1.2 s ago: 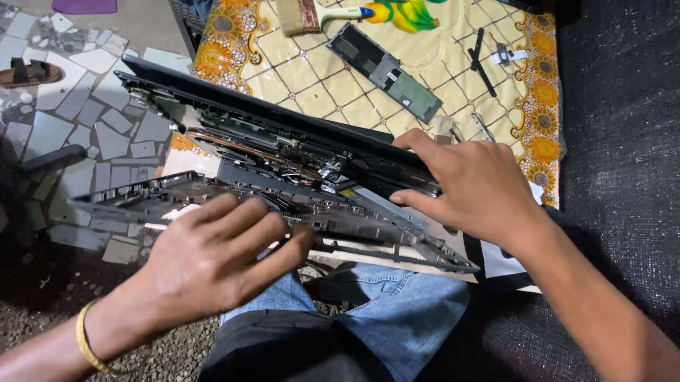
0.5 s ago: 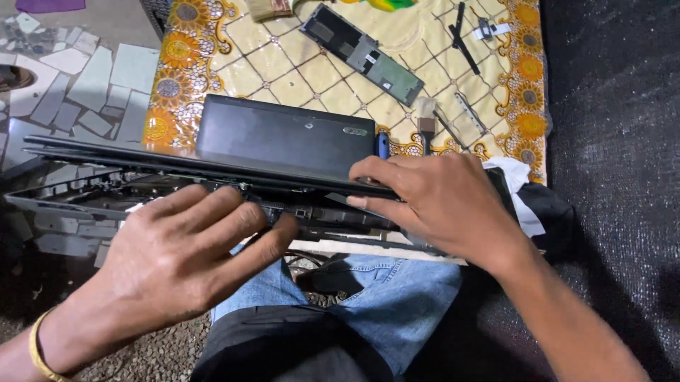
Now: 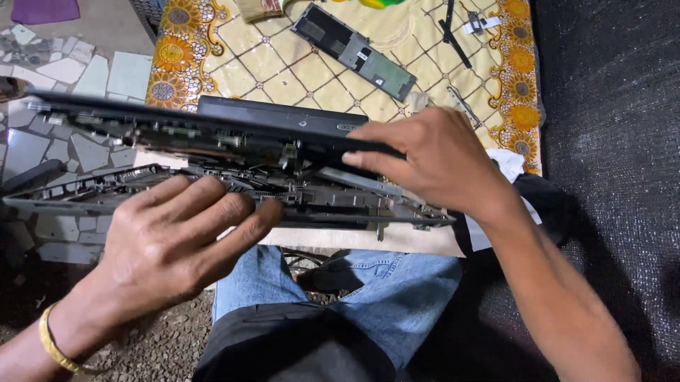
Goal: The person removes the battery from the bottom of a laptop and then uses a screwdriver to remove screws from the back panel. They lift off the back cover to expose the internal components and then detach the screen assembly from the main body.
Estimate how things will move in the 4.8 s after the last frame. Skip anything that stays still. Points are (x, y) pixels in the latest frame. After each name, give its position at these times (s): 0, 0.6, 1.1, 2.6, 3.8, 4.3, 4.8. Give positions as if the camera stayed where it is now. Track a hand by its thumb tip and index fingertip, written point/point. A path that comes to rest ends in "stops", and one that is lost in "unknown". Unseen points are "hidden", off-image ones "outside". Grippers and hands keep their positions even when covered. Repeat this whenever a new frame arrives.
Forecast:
black Acer laptop body: (223, 129) (217, 144) (231, 156) (249, 174) (255, 153) (254, 152) (246, 154)
laptop bottom cover: (239, 202) (218, 193) (245, 232) (265, 264) (271, 245) stops
gray optical drive: (357, 191) (357, 191) (357, 191) (357, 191) (357, 191) (357, 191) (332, 218)
narrow drive bezel strip: hidden hidden hidden hidden (424, 205) (421, 134) (406, 124)
left hand: (262, 206)/(273, 203) (271, 177)/(283, 185) (280, 244)/(278, 252) (271, 298)/(257, 278) (229, 178)/(232, 172) (234, 180)/(232, 169) (215, 181)/(222, 174)
right hand: (350, 162)/(349, 140) (340, 161)/(330, 139) (340, 193)/(330, 163) (341, 237)/(339, 188) (428, 193)/(415, 202) (413, 201)/(409, 191) (380, 176)/(375, 166)

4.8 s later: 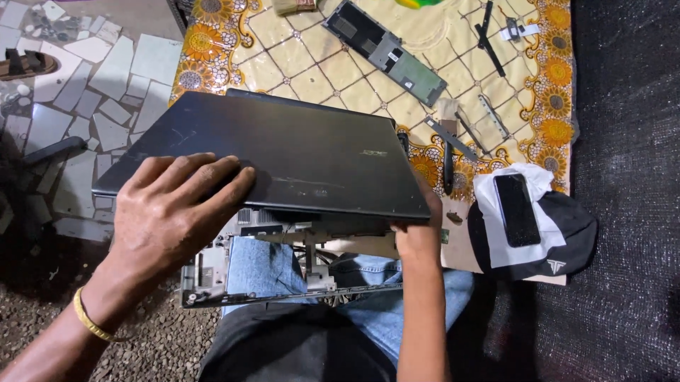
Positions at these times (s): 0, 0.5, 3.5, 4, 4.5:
black Acer laptop body: (276, 154) (272, 145) hidden hidden (253, 107)
laptop bottom cover: (295, 258) (295, 258) (315, 242) (471, 246) (540, 79)
gray optical drive: (356, 226) (387, 224) (477, 122) stops
left hand: (243, 179)/(251, 173) (240, 161)/(245, 155) unknown
right hand: (405, 184)/(400, 173) (425, 227)/(428, 206) (418, 250)/(420, 268) (570, 302)/(566, 301) (582, 155)/(579, 169)

